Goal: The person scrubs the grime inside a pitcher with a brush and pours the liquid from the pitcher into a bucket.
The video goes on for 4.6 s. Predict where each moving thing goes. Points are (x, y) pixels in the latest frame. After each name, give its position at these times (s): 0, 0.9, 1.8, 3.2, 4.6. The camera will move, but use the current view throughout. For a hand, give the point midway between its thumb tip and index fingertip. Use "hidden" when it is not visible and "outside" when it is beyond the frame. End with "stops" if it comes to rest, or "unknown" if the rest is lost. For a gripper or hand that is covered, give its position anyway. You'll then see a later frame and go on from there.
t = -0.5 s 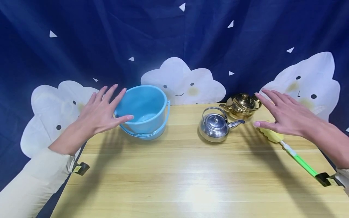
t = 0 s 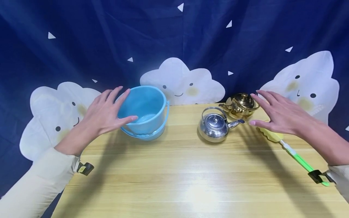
left hand: (131, 104) (139, 105) (149, 107) (171, 114) (190, 119)
right hand: (251, 108) (244, 111) (236, 116) (235, 120) (236, 125)

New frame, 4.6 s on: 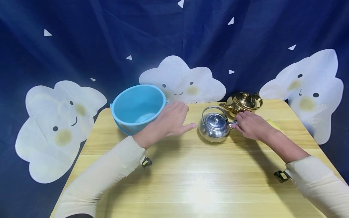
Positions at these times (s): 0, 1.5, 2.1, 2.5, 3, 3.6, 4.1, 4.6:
silver metal teapot: (214, 128) (215, 128) (216, 128) (215, 128) (213, 128) (208, 130) (204, 132) (200, 135)
round silver teapot lid: (215, 121) (215, 121) (216, 121) (216, 121) (213, 122) (208, 124) (204, 127) (200, 129)
left hand: (190, 119) (201, 123) (201, 121) (201, 122) (199, 124) (193, 126) (189, 129) (185, 131)
right hand: (237, 125) (233, 126) (234, 127) (233, 127) (231, 128) (225, 130) (222, 132) (218, 134)

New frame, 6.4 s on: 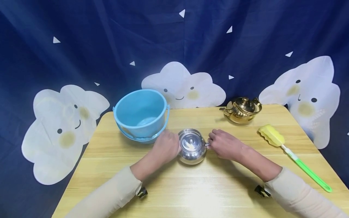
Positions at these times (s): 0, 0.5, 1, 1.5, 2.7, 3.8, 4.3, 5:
right hand: (209, 146) (209, 148) (209, 148) (211, 149) (202, 137) (188, 144) stops

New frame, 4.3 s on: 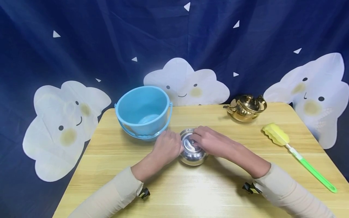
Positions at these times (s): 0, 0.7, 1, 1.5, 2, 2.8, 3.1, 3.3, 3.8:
round silver teapot lid: (193, 143) (192, 143) (193, 140) (196, 135) (198, 132) (203, 126) (204, 125) stops
right hand: (191, 142) (193, 141) (193, 139) (195, 135) (198, 132) (204, 125) (205, 123) stops

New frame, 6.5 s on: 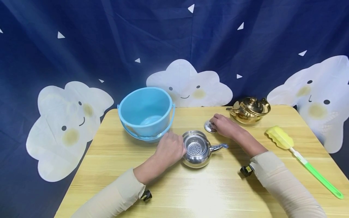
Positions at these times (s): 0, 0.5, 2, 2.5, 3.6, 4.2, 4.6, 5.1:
right hand: (211, 125) (213, 123) (200, 133) (194, 137) stops

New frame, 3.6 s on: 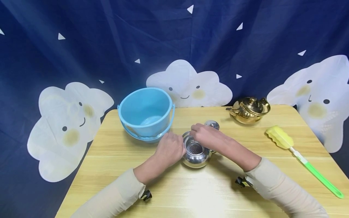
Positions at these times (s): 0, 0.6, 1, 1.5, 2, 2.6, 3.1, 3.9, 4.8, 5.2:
metal mesh tea strainer: (195, 147) (195, 146) (195, 145) (195, 145) (195, 142) (197, 135) (201, 130) (210, 126) (218, 132) (219, 134)
right hand: (194, 137) (194, 138) (194, 138) (195, 137) (195, 133) (198, 128) (202, 122) (213, 117) (221, 125) (221, 127)

